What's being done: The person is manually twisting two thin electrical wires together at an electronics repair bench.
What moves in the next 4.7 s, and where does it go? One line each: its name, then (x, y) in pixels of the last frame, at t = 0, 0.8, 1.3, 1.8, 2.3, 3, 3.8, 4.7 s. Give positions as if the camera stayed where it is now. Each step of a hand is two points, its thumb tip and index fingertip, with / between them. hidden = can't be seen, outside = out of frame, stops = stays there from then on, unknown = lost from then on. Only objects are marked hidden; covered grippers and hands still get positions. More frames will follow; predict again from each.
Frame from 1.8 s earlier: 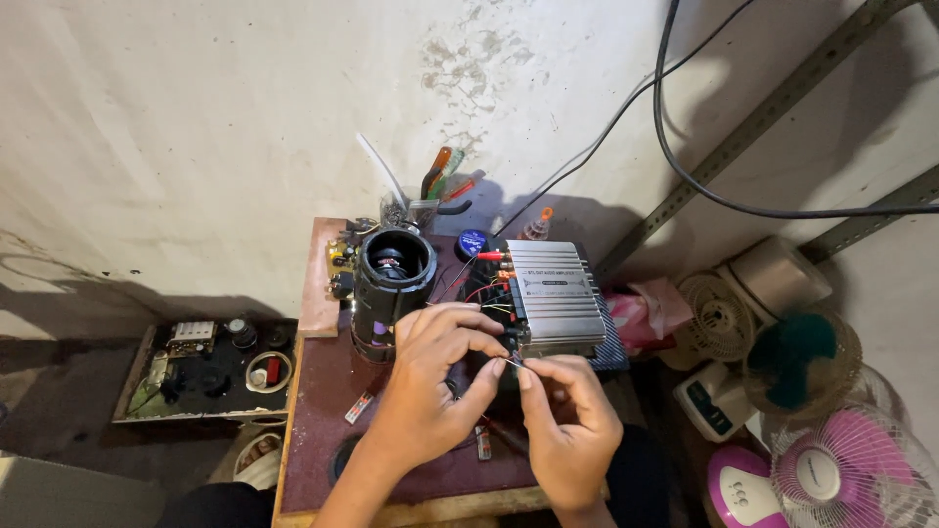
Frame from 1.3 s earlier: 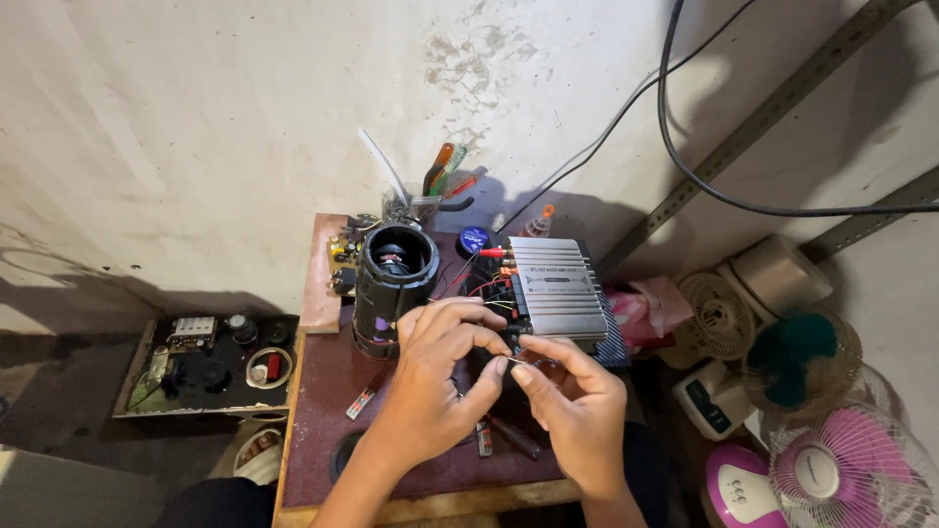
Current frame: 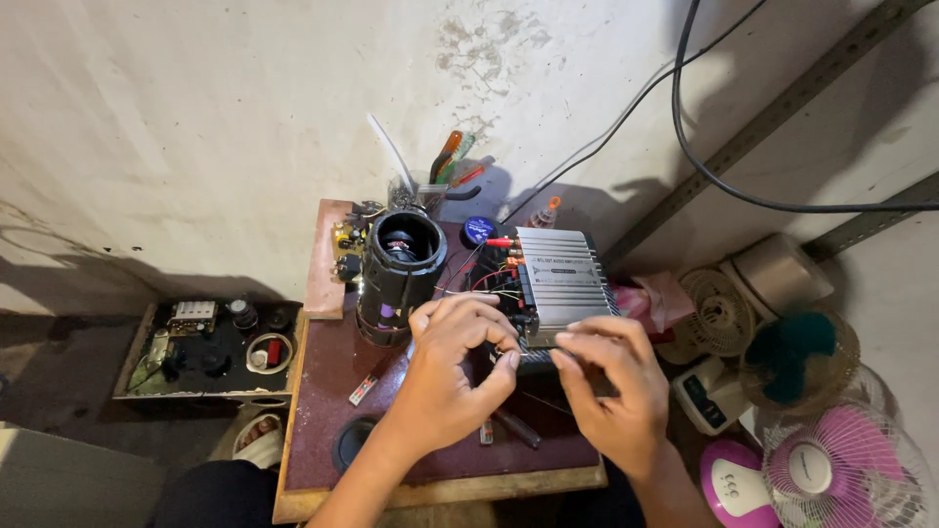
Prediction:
short thin pale wire: (525, 351) (530, 355) (528, 349) (528, 353) (528, 351) (526, 348) (508, 345) (503, 356)
left hand: (513, 360)/(509, 360) (523, 361)/(518, 359) (517, 360)/(514, 359) (521, 359)/(516, 360) (515, 361)/(515, 360) (518, 359)/(517, 361) (472, 334)/(482, 288) (451, 359)/(456, 371)
right hand: (559, 354)/(563, 339) (537, 359)/(547, 373) (540, 355)/(541, 337) (536, 355)/(548, 373) (540, 361)/(540, 351) (531, 342)/(546, 375) (512, 354)/(507, 345) (502, 362)/(496, 355)

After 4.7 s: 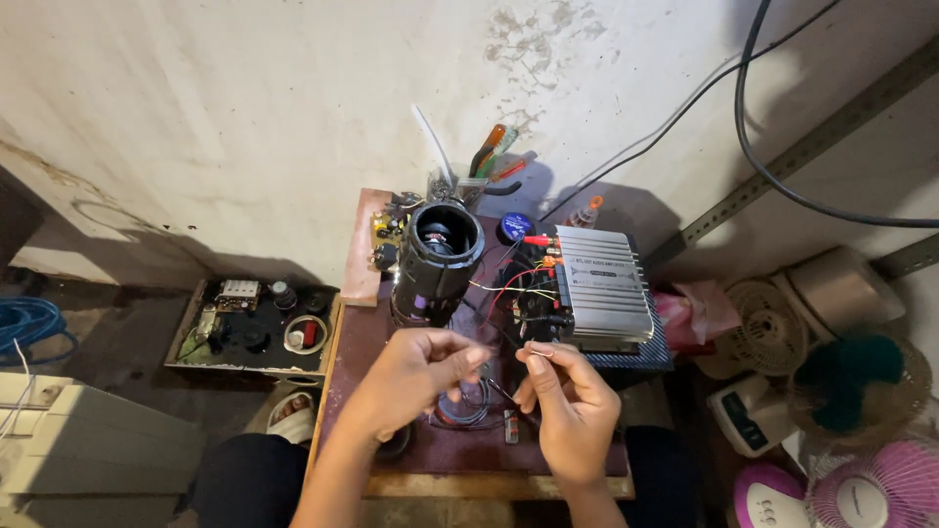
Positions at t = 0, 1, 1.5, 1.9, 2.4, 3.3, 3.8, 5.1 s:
short thin pale wire: (537, 353) (555, 346) (553, 338) (553, 317) (546, 308) (533, 309) stops
thin black wire: (496, 387) (498, 328) (520, 316) (523, 304) (527, 301) (526, 305) (523, 306) (526, 312)
left hand: (484, 353)/(488, 365) (480, 343)/(493, 323) (483, 324)/(513, 312) (517, 310)/(522, 302) (514, 294)/(522, 294) (517, 298)/(525, 295) (519, 300)/(521, 301) (520, 317)/(527, 313)
right hand: (536, 360)/(529, 352) (541, 350)/(543, 346) (524, 338)/(529, 319) (534, 313)/(530, 316) (542, 318)/(551, 302) (534, 321)/(529, 319) (528, 319)/(527, 318) (538, 309)/(535, 311)

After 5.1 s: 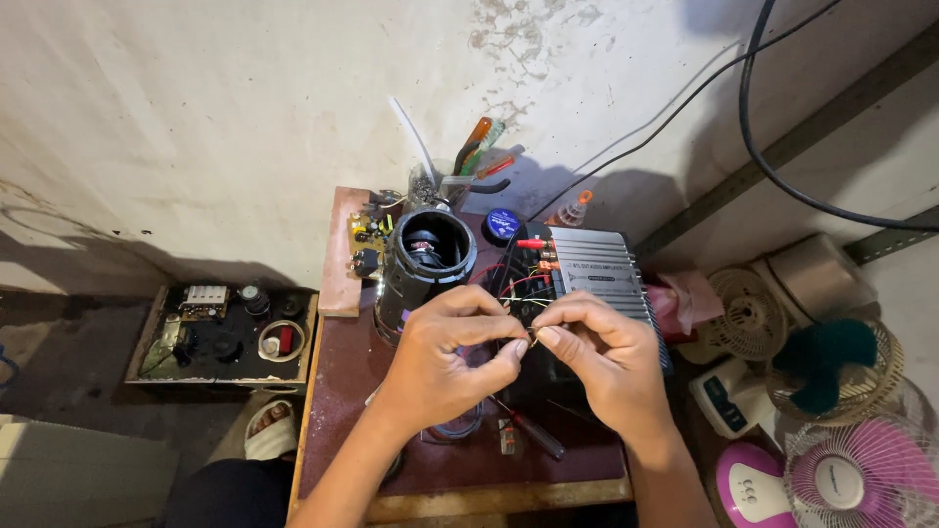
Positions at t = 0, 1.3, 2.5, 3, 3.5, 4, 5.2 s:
right hand: (541, 331)/(537, 332) (541, 332)/(536, 331) (550, 338)/(535, 311) (545, 342)/(534, 326) (541, 341)/(529, 331) stops

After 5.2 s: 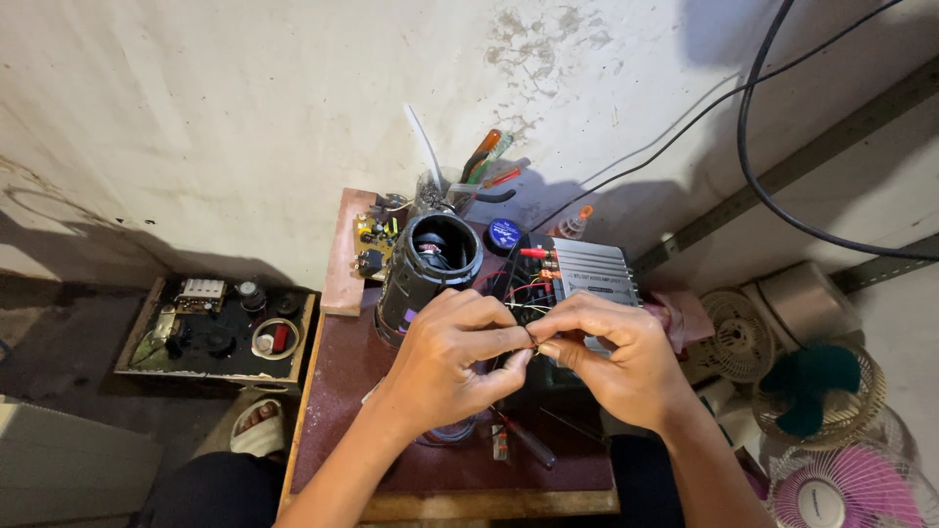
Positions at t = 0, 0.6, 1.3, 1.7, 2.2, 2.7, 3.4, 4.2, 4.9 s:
short thin pale wire: (536, 346) (538, 348) (555, 357) (546, 368) (532, 395) (526, 429) (477, 439) (495, 411) (495, 411)
thin black wire: (531, 342) (533, 339) (539, 338) (535, 342) (521, 431) (494, 392) (466, 352) stops
red RCA plug with black lead: (533, 252) (533, 252) (533, 252) (533, 252) (533, 252) (533, 252) (536, 253) (604, 303) (671, 353)
left hand: (524, 344)/(534, 345) (530, 339)/(532, 343) (524, 339)/(531, 313) (513, 355)/(531, 306) (510, 440)/(508, 431) (530, 435)/(531, 437) (485, 440)/(482, 427) (345, 445)/(358, 433) (463, 482)/(464, 474)
right hand: (541, 343)/(530, 337) (550, 340)/(536, 323) (575, 360)/(576, 325) (565, 378)/(571, 342) (556, 411)/(569, 378) (550, 446)/(553, 419) (583, 286)/(584, 279) (516, 253)/(516, 264) (719, 363)/(704, 354)

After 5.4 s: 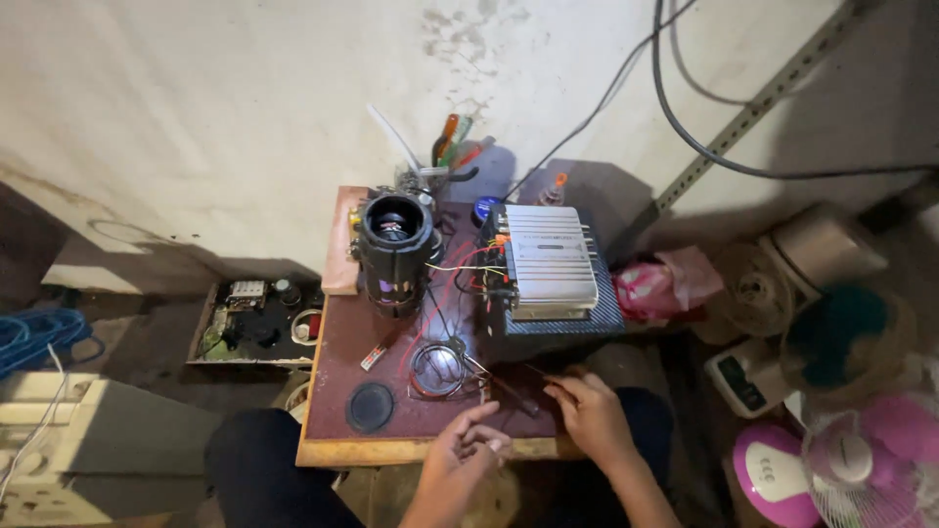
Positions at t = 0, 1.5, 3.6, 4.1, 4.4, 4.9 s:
left hand: (498, 444)/(496, 407) (409, 404)/(417, 405) unknown
right hand: (550, 393)/(548, 377) (519, 402)/(521, 378) (517, 407)/(526, 389) (481, 386)/(483, 383) (489, 381)/(483, 384) (530, 356)/(522, 361)

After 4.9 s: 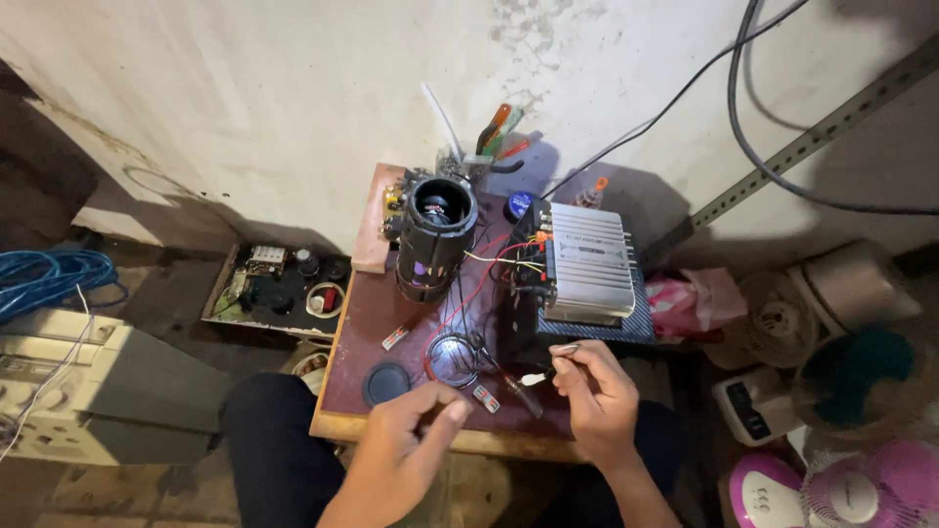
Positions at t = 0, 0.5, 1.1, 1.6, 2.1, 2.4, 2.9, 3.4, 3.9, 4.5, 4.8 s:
white RCA plug with black lead: (533, 378) (527, 362) (543, 206) (543, 221) (538, 221) (529, 222) (529, 217) (539, 225) stops
left hand: (463, 406)/(465, 428) (537, 369)/(534, 368) (493, 320)/(474, 283) (513, 157)/(499, 108) (513, 157)/(515, 148) (511, 184)/(517, 176) (509, 195)/(517, 190) (523, 240)/(517, 236) (429, 317)/(406, 264) (463, 374)/(483, 349) (471, 372)/(487, 351)
right hand: (563, 359)/(553, 363) (526, 353)/(520, 330) (529, 193)/(520, 202) (514, 208)/(514, 208) (513, 214)/(507, 215) (516, 226)/(513, 225) (517, 228)/(519, 229) (562, 227)/(555, 208) (511, 390)/(510, 372) (500, 381)/(498, 375) (517, 382)/(512, 377)

